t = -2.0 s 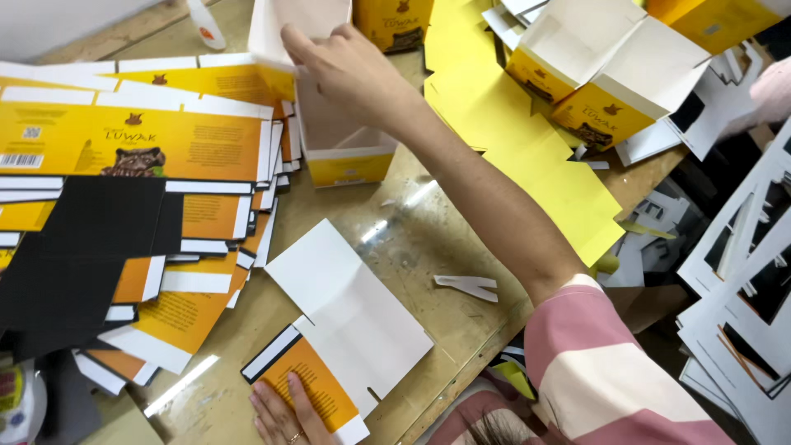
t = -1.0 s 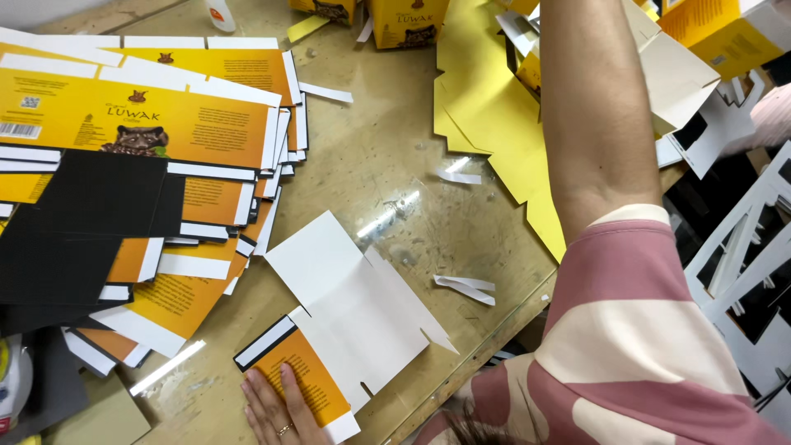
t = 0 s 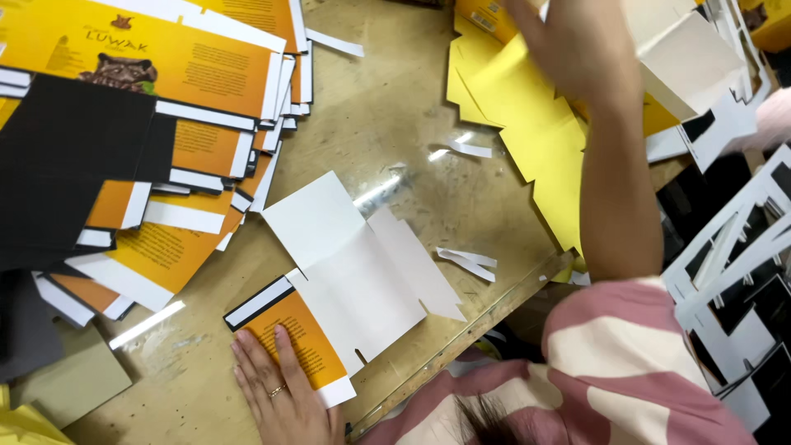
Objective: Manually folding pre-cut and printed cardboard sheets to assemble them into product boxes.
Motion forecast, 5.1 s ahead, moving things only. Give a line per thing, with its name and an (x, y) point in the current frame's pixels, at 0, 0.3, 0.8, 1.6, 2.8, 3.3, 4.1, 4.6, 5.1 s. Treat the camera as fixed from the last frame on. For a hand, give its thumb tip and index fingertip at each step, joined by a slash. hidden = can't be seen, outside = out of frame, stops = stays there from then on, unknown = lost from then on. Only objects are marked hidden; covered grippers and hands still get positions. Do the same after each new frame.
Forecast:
yellow and black Luwak coffee carton: (340, 290) (336, 291) (326, 294) (323, 295) (347, 335) (321, 319) (326, 320) (326, 334) (370, 342)
left hand: (327, 368)/(269, 329) (334, 368)/(276, 329) (355, 360)/(291, 318) (367, 350)/(300, 313) (328, 427)/(315, 396) (295, 432)/(272, 400) (376, 434)/outside (354, 407)/(338, 394) (336, 437)/(352, 393)
right hand: (490, 47)/(488, 3) (419, 274)/(395, 240) (372, 310)/(356, 267) (376, 316)/(310, 290) (418, 287)/(401, 246) (405, 296)/(384, 300) (394, 328)/(384, 355) (406, 328)/(386, 335) (395, 300)/(393, 297)

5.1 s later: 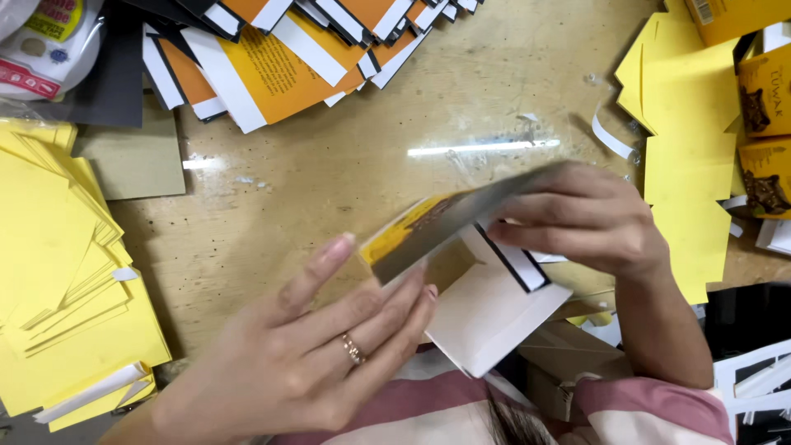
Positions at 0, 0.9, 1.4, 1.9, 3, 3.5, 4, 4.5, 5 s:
yellow and black Luwak coffee carton: (467, 260) (461, 255) (434, 237) (415, 203) (497, 299) (478, 276) (485, 249) (437, 266) (445, 274)
white tape backing strip: hidden hidden hidden hidden hidden hidden hidden (699, 245) (587, 181)
left hand: (405, 330)/(439, 297) (365, 317)/(390, 322) (412, 275)/(424, 307) (440, 281)/(461, 269) (355, 290)/(393, 226) (346, 274)/(375, 213) (419, 350)/(409, 176) (395, 342)/(359, 203) (384, 344)/(382, 278)
right hand: (499, 235)/(502, 230) (472, 280)/(473, 295) (477, 297)/(476, 288) (453, 290)/(447, 284) outside/(592, 434) (635, 432)/(559, 394) (552, 346)/(565, 335) (788, 283)/(778, 279) (504, 333)/(518, 261)

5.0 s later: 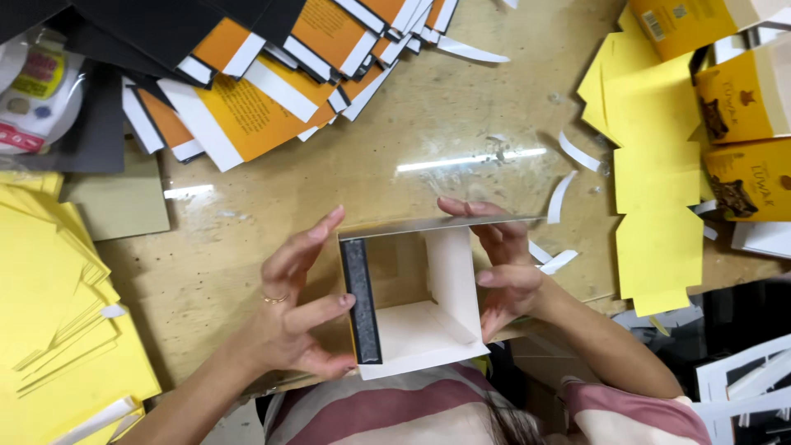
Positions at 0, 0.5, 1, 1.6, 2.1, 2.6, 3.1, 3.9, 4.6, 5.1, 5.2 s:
yellow and black Luwak coffee carton: (414, 294) (411, 293) (406, 289) (403, 288) (401, 290) (367, 238) (380, 237) (383, 241) (391, 255) (380, 255) (379, 256)
left hand: (359, 365)/(352, 302) (366, 377)/(353, 305) (382, 374)/(356, 309) (363, 336)/(346, 302) (377, 379)/(315, 234) (354, 282)/(343, 257) (375, 278)/(371, 268) (374, 343)/(313, 179) (375, 338)/(333, 216) (380, 340)/(333, 215) (381, 342)/(334, 217)
right hand: (475, 347)/(481, 278) (480, 361)/(459, 289) (470, 345)/(466, 282) (455, 322)/(467, 283) (463, 300)/(485, 254) (414, 354)/(397, 338) (414, 332)/(422, 335) (462, 319)/(449, 125) (445, 283)/(415, 212) (459, 320)/(400, 237) (456, 315)/(399, 241)

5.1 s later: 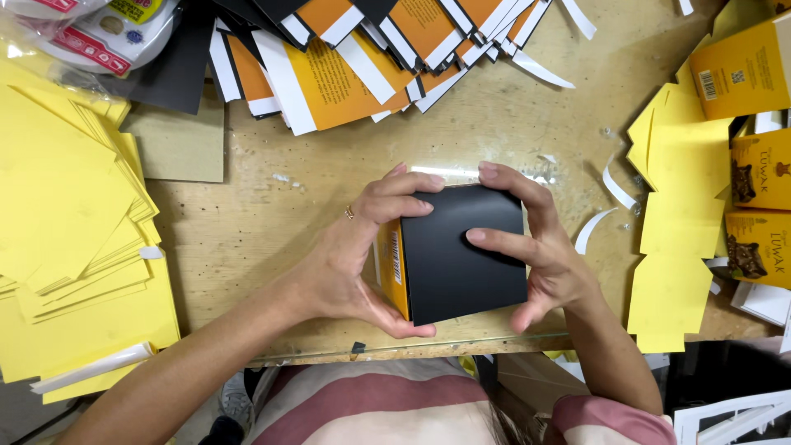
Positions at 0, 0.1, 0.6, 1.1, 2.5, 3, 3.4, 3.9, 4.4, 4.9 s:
yellow and black Luwak coffee carton: (455, 253) (452, 255) (450, 255) (456, 251) (523, 236) outside outside outside outside outside
left hand: (435, 335)/(429, 207) (435, 337)/(429, 209) (441, 336)/(433, 231) (443, 331)/(442, 248) (393, 135)/(430, 169) (444, 169)/(434, 157) (391, 213)/(397, 196) (380, 225)/(387, 203) (375, 240)/(381, 213) (382, 259)/(387, 230)
right hand: (521, 330)/(473, 240) (519, 325)/(471, 243) (495, 317)/(458, 243) (496, 311)/(476, 266) (506, 308)/(553, 319) outside outside outside outside outside

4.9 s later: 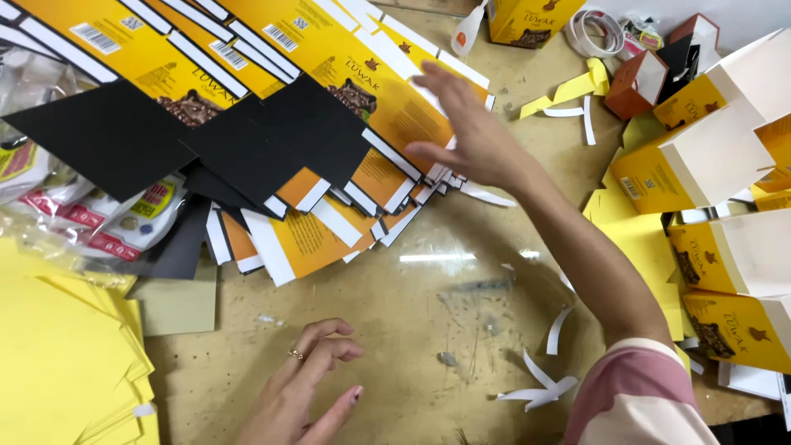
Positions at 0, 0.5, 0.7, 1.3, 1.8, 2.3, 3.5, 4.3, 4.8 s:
yellow and black Luwak coffee carton: (346, 84) (343, 88) (415, 73) (440, 341) (426, 342) (432, 337) (433, 337) (438, 340) (445, 339)
left hand: (355, 392)/(358, 362) (350, 420)/(356, 394) (342, 408)/(350, 385) (342, 357)/(342, 356) (360, 393)/(361, 387) (382, 382)/(384, 332) (406, 425)/(384, 339) (418, 410)/(387, 338) (426, 417)/(390, 341)
right hand: (414, 132)/(422, 66) (402, 146)/(404, 130) (485, 101)/(481, 98) (661, 390)/(578, 328) (544, 380)/(535, 366) (431, 418)/(482, 334) (430, 319)/(431, 309) outside (534, 357)/(534, 307)

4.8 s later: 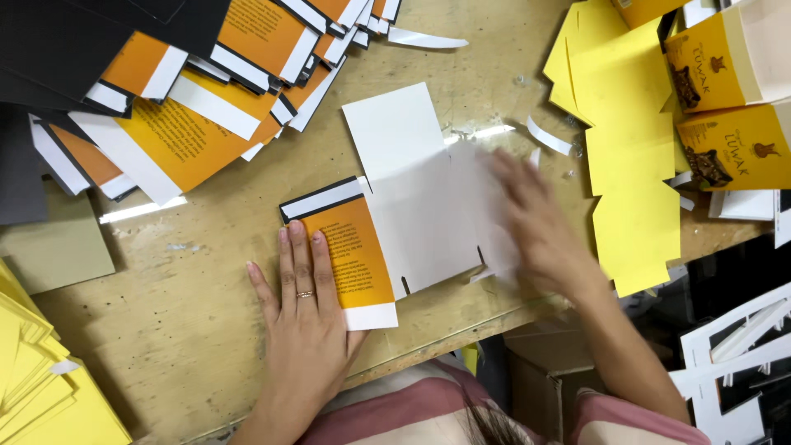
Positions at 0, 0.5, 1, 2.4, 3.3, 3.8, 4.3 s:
yellow and black Luwak coffee carton: (395, 222) (380, 222) (381, 222) (369, 276) (410, 259) (390, 270) (396, 265)
left hand: (381, 305)/(317, 236) (402, 300)/(358, 228) (398, 295)/(353, 226) (315, 336)/(330, 332) (417, 406)/(396, 370) (408, 380)/(411, 356) (418, 358)/(390, 364)
right hand: (495, 221)/(492, 165) (424, 247)/(404, 195) (443, 296)/(394, 276) (449, 241)/(427, 250) (515, 347)/(534, 363) (473, 292)/(450, 305) (442, 302)/(425, 301)

